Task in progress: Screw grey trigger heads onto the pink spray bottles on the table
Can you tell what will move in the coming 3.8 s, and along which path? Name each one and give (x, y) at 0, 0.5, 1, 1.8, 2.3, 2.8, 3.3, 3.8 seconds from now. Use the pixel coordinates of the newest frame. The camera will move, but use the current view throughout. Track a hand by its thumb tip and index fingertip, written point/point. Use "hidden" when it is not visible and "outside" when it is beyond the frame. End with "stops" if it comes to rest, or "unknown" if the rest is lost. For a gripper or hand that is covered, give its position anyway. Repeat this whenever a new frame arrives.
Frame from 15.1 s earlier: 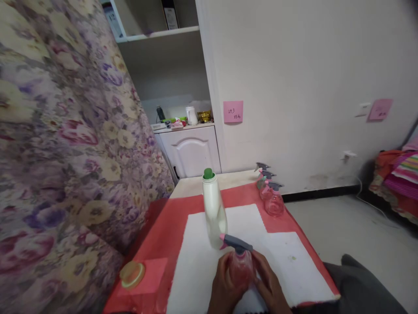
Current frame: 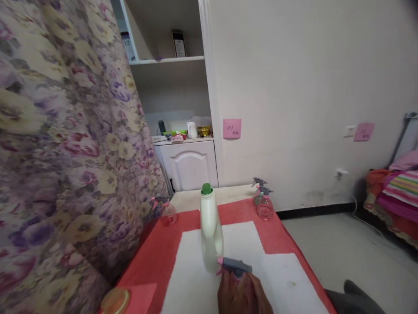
grey trigger head with pink nozzle: (235, 265) (237, 266) (236, 267) (236, 267) (237, 267) (239, 263) (222, 251) (224, 253)
left hand: (245, 272)/(241, 265) (246, 273)/(242, 268) (246, 275)/(242, 266) (244, 274)/(239, 267) (247, 273)/(242, 267) (247, 273)/(244, 269) (233, 264)/(231, 253) (231, 265)/(229, 249)
right hand: (235, 289)/(237, 272) (238, 287)/(237, 270) (242, 287)/(239, 271) (242, 287)/(242, 268) (244, 289)/(242, 273) (239, 291)/(239, 273) (240, 296)/(246, 272) (238, 295)/(243, 272)

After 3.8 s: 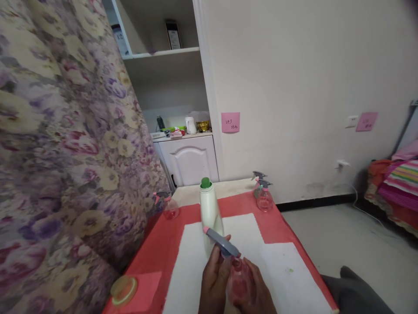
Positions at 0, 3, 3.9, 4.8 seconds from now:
grey trigger head with pink nozzle: (222, 242) (180, 258) stops
left hand: (228, 253)/(227, 239) (173, 291)/(181, 264) (177, 289)/(183, 281) (178, 288)/(183, 281)
right hand: (237, 281)/(241, 260) (240, 289)/(247, 262) (242, 291)/(247, 263) (242, 288)/(247, 262)

